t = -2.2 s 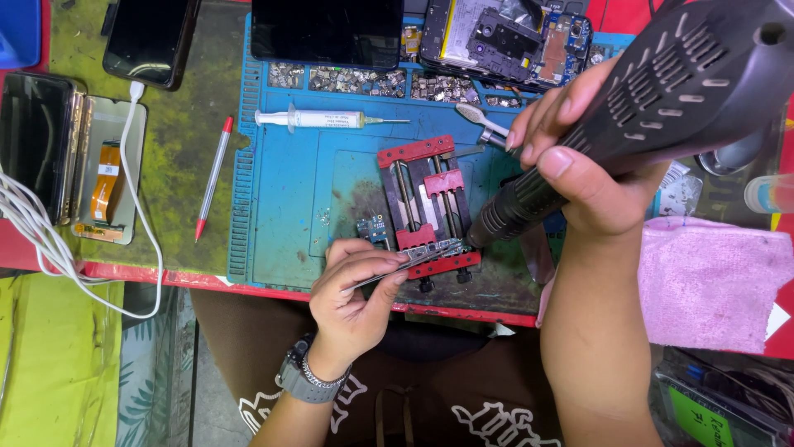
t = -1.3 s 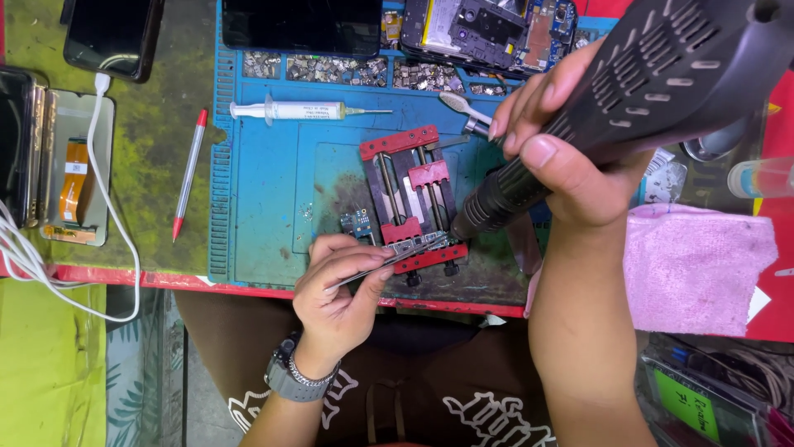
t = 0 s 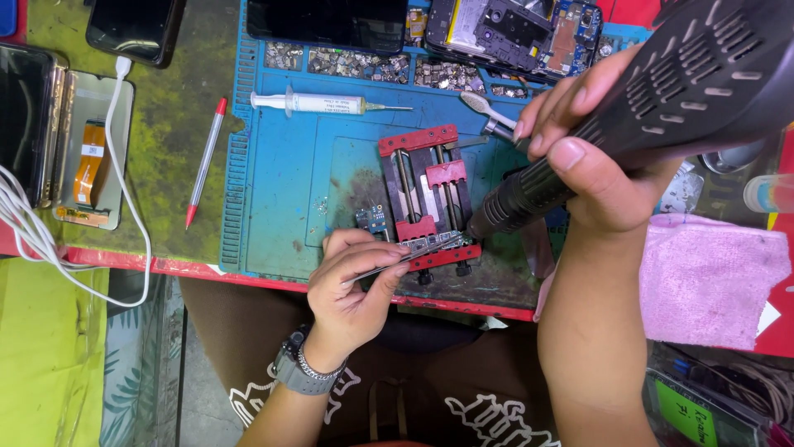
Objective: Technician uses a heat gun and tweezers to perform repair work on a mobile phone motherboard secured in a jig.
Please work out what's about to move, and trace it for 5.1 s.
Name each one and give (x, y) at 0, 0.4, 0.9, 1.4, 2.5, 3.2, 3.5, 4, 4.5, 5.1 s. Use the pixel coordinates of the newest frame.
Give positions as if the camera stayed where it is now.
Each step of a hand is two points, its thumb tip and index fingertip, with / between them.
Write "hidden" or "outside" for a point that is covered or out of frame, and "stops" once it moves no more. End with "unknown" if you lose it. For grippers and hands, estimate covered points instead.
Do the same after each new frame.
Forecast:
black heat gun: (639, 109) (638, 107) (638, 108) (639, 109) (601, 129) (573, 151) stops
metal tweezers: (402, 260) (401, 259) (402, 259) (401, 259) (266, 239) (247, 215) stops
left hand: (406, 264)/(398, 257) (406, 264)/(398, 256) (406, 264)/(398, 256) (406, 264)/(398, 256) (279, 240)/(266, 236) (251, 220)/(239, 214) stops
right hand: (557, 142)/(584, 98) (559, 141)/(585, 98) (561, 141)/(586, 97) (561, 139)/(587, 96) (640, 76)/(654, 47) (633, 86)/(613, 101) (632, 86)/(622, 94) (636, 88)/(631, 76) (639, 90)/(640, 67) (640, 92)/(640, 64)

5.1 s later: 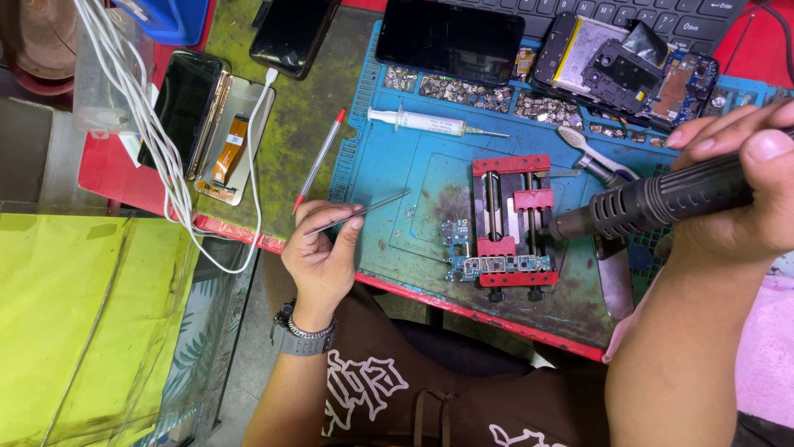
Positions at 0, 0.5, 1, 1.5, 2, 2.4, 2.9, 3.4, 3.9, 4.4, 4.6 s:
black heat gun: (682, 196) (725, 190) (728, 183) (673, 195) (623, 213) (597, 228) (583, 246) (573, 248) (568, 247) stops
metal tweezers: (356, 214) (360, 220) (424, 267) (410, 277) (396, 281) stops
left hand: (358, 218)/(351, 212) (360, 224)/(352, 220) (430, 273)/(423, 263) (408, 284)/(400, 276) (396, 286)/(390, 280) stops
right hand: (761, 148)/(764, 121) (751, 151)/(779, 124) (692, 178)/(721, 141) (625, 202)/(654, 165) (605, 212)/(623, 174) (593, 227)/(612, 187) (586, 248)/(613, 207) (566, 249)/(596, 210) (559, 250)/(588, 209) stops

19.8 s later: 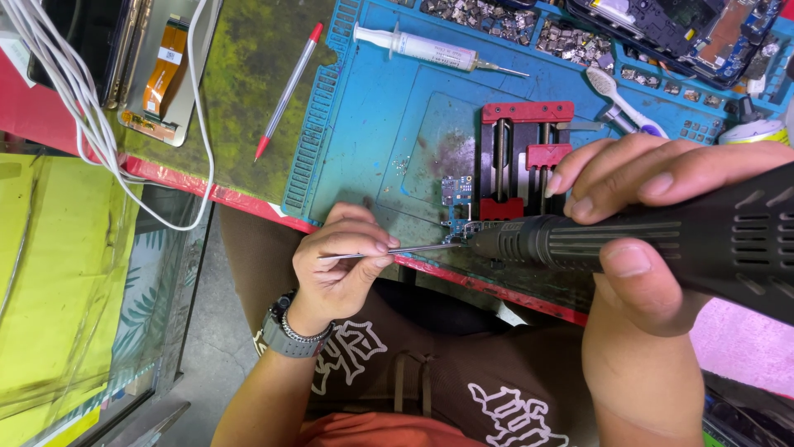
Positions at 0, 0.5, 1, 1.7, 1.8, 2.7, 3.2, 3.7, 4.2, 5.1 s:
black heat gun: (641, 237) (644, 238) (642, 236) (643, 232) (644, 230) (653, 225) stops
right hand: (622, 243)/(673, 189) (625, 242)/(673, 189) (624, 240)/(671, 186) (625, 239)/(673, 184) (630, 235)/(674, 183) (637, 228)/(682, 175) stops

